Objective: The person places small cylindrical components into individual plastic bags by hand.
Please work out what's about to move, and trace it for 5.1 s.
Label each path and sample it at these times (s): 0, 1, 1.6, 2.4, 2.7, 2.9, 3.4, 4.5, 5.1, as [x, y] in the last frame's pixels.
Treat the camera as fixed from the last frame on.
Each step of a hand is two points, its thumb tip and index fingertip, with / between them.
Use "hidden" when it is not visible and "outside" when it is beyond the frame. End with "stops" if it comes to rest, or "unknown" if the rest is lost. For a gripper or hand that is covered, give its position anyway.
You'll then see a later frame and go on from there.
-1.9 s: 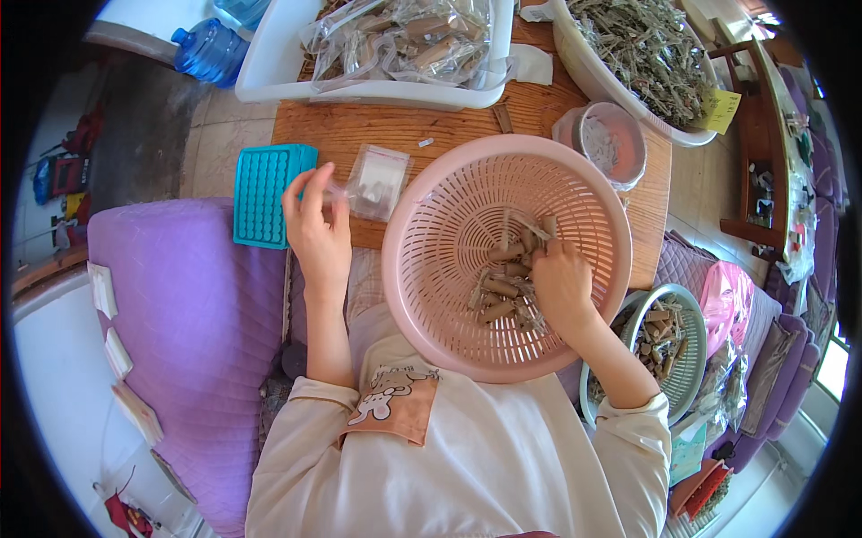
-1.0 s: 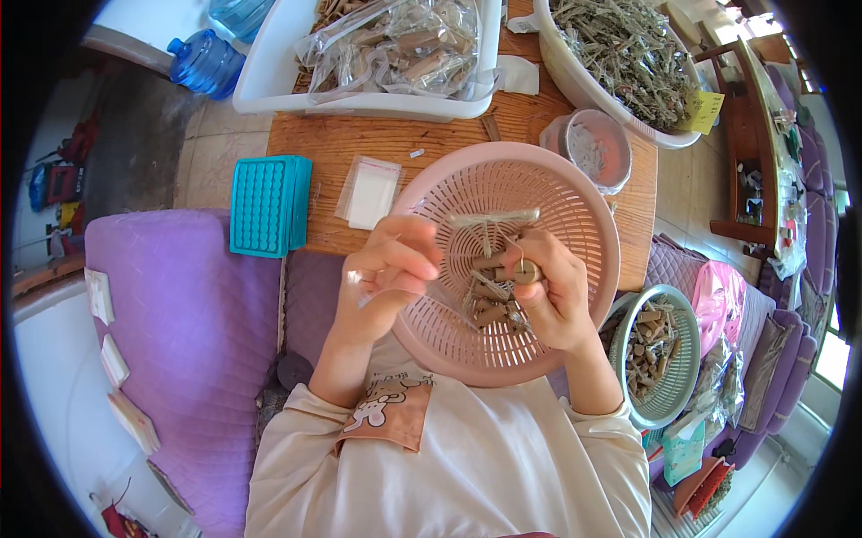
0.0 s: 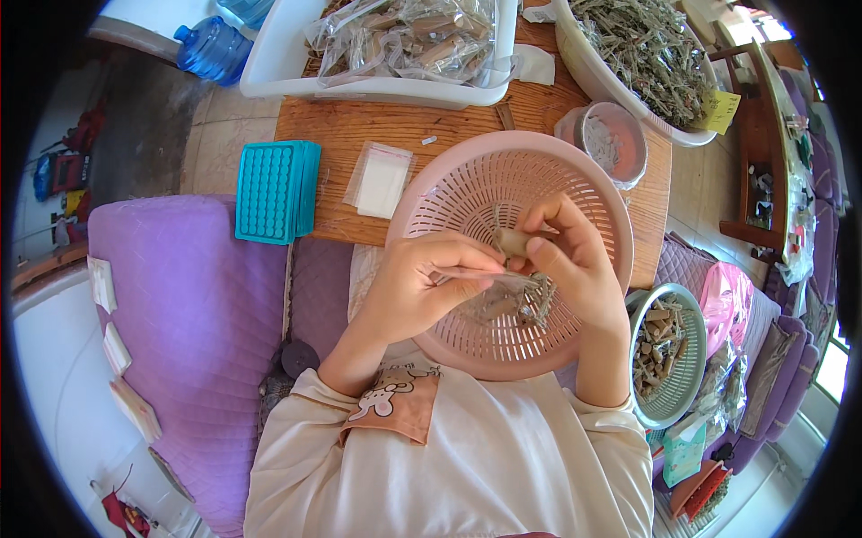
tan cylinder with wrapped cord: [515, 243] [569, 247] [534, 234] [489, 251] [486, 254] [491, 251] [495, 269] hidden [498, 292]
small clear plastic bag: [482, 282] [490, 237] [486, 247] [485, 250] [488, 255] [492, 249] [485, 269] [528, 253] [498, 287]
left hand: [488, 286]/[496, 276] [478, 269]/[471, 220] [483, 283]/[481, 232] [499, 270]/[491, 223] [497, 267]/[493, 221] [500, 272]/[493, 216] [503, 286]/[485, 240] [525, 277]/[511, 261] [483, 230]/[487, 222]
right hand: [525, 244]/[527, 228] [557, 259]/[587, 233] [540, 247]/[550, 226] [501, 264]/[512, 231] [493, 283]/[496, 242] [511, 263]/[518, 207] [492, 282]/[492, 246] [536, 248]/[520, 214] [515, 277]/[507, 253]

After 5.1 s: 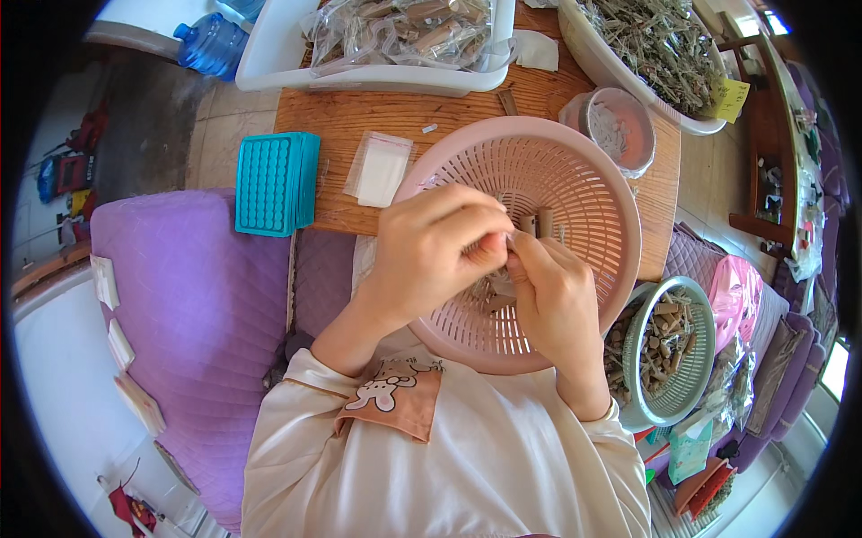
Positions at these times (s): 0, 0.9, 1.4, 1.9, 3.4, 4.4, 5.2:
tan cylinder with wrapped cord: [498, 285] [494, 285] [499, 288] [436, 52] hidden hidden hidden
small clear plastic bag: [498, 280] [500, 279] [508, 283] [440, 57] hidden hidden hidden
tan cylinder with wrapped cord: [527, 226] [527, 226] [527, 226] [527, 226] [533, 215] [511, 213] [595, 226]
small clear plastic bag: hidden hidden hidden [379, 164] [380, 170] [510, 282] [506, 221]
left hand: [481, 220]/[485, 211] [485, 232]/[480, 234] [473, 245]/[480, 238] [375, 173]/[369, 172] [359, 172]/[352, 173] [500, 265]/[502, 246] [490, 252]/[473, 210]
right hand: [516, 269]/[508, 245] [562, 253]/[506, 229] [525, 250]/[552, 279] [482, 87]/[497, 80] [540, 223]/[541, 199] [513, 229]/[519, 188] [594, 242]/[619, 217]

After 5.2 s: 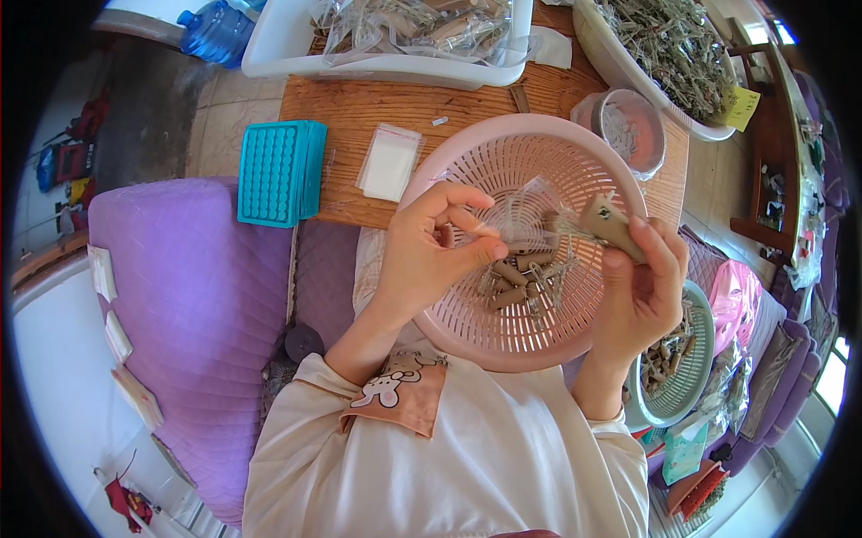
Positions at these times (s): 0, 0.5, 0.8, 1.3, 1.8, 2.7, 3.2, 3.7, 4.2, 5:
tan cylinder with wrapped cord: [613, 229] [591, 220] [562, 227] [557, 241] [561, 242] [513, 238] [513, 226] [505, 253] [499, 276] [533, 283]
small clear plastic bag: [519, 218] [521, 225] [522, 224] [513, 239] [523, 240] [522, 242] [513, 227] [519, 265] [495, 266] [539, 276]
left hand: [501, 249]/[485, 206] [503, 255]/[493, 210] [507, 254]/[498, 210] [531, 272]/[532, 210] [534, 270]/[531, 207] [538, 251]/[534, 195] [537, 236]/[517, 190] [517, 234]/[522, 217] [450, 175]/[452, 172] [503, 231]/[490, 230]
right hand: [607, 243]/[633, 219] [585, 235]/[608, 219] [565, 247]/[586, 224] [556, 259]/[580, 227] [572, 250]/[583, 228] [526, 266]/[543, 223] [545, 222]/[533, 199] [530, 238]/[528, 203] [526, 266]/[519, 248] [573, 219]/[539, 209]

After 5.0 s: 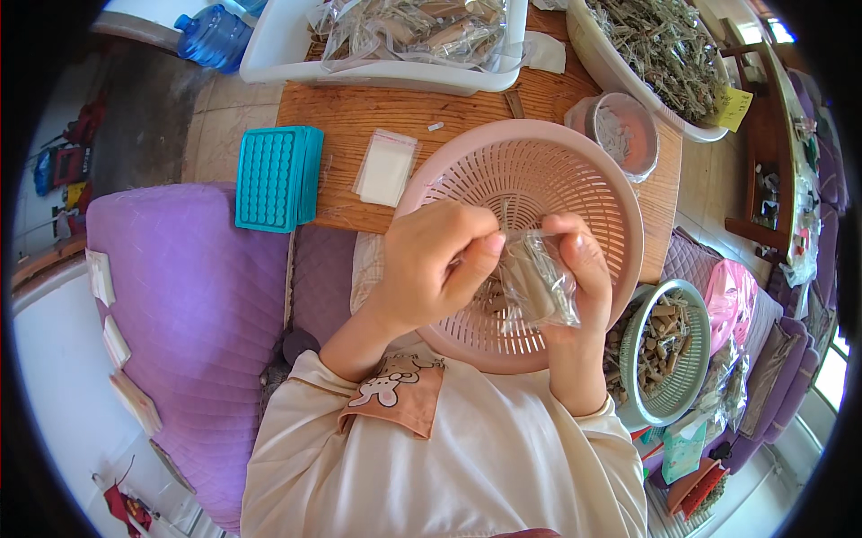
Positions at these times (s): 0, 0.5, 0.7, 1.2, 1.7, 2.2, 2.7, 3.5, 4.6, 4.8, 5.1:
tan cylinder with wrapped cord: [531, 285] [485, 245] [460, 49] [481, 11] stops
small clear plastic bag: [536, 278] [490, 248] [458, 50] [477, 14] stops
tan cylinder with wrapped cord: hidden hidden hidden [542, 212] [546, 197] [558, 201] [600, 190] [539, 202] [539, 195] [594, 188] [566, 200]
small clear plastic bag: hidden [387, 164] [387, 164] [387, 164] [386, 164] [392, 164] [365, 150] [523, 302] [497, 200] [495, 182] [492, 208]
left hand: [501, 234]/[488, 234] [439, 215]/[432, 214] [378, 175]/[374, 181] [369, 161]/[354, 155] [359, 158]/[351, 160] [390, 173]/[379, 148] [367, 180]/[365, 174] [504, 288]/[501, 280] [488, 208]/[482, 199] [470, 205]/[460, 182] [477, 229]/[463, 186]
right hand: [569, 222]/[536, 212] [477, 199]/[528, 220] [496, 74]/[502, 64] [532, 215]/[537, 204] [551, 211]/[550, 197] [559, 196]/[550, 169] [603, 179]/[589, 149] [554, 193]/[547, 157] [537, 208]/[538, 172] [591, 208]/[599, 170] [565, 222]/[581, 192]

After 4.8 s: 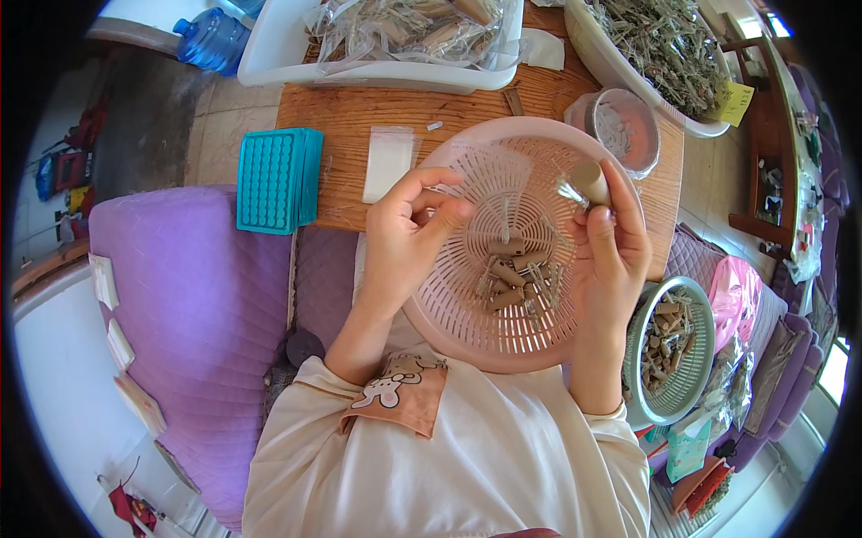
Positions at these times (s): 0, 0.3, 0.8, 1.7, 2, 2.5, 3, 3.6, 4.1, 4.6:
tan cylinder with wrapped cord: [591, 184] [563, 198] [524, 210] [516, 232] [517, 231] [497, 248] [502, 231] [502, 279] [508, 290] [501, 286]
small clear plastic bag: [488, 182] [486, 208] [490, 217] [504, 252] [496, 261] [501, 236] [502, 230] [503, 277] [510, 285] [503, 282]
left hand: [466, 205]/[456, 182] [474, 228]/[459, 186] [491, 241]/[480, 189] [508, 256]/[507, 210] [508, 254]/[516, 220] [496, 220]/[503, 196] [515, 227]/[510, 193] [495, 229]/[501, 218] [528, 271]/[505, 245] [513, 244]/[515, 234]
right hand: [588, 205]/[595, 166] [561, 219]/[577, 189] [539, 226]/[538, 197] [536, 234]/[536, 203] [528, 241]/[527, 203] [508, 245]/[512, 212] [534, 212]/[519, 190] [523, 260]/[515, 236] [529, 257]/[522, 232] [525, 254]/[522, 233]

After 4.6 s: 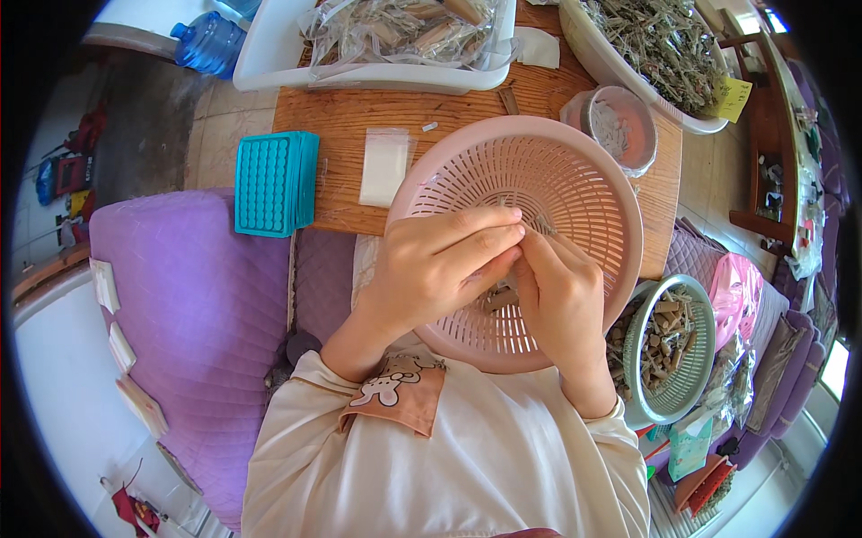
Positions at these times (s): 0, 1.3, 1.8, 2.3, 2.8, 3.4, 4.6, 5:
tan cylinder with wrapped cord: [498, 286] [514, 325] [493, 343] [456, 3] [462, 31] stops
small clear plastic bag: [500, 282] [522, 316] [501, 336] [448, 12] [460, 34] stops
tan cylinder with wrapped cord: [499, 249] [499, 249] [499, 249] [499, 249] [499, 249] [517, 235] [529, 295] [556, 254]
small clear plastic bag: hidden [374, 170] [374, 170] [374, 170] [381, 164] [367, 160] [477, 230] [496, 256]
left hand: [508, 245]/[509, 235] [486, 274]/[472, 270] [451, 286]/[434, 283] [366, 166]/[357, 184] [377, 162]/[363, 163] [364, 165]/[344, 154] [469, 227]/[488, 208] [482, 252]/[496, 239]
right hand: [521, 255]/[517, 233] [556, 279]/[512, 262] [497, 323]/[550, 330] [475, 53]/[472, 13] [525, 238]/[524, 217] [536, 248]/[536, 229] [542, 301]/[532, 269] [550, 240]/[548, 213]

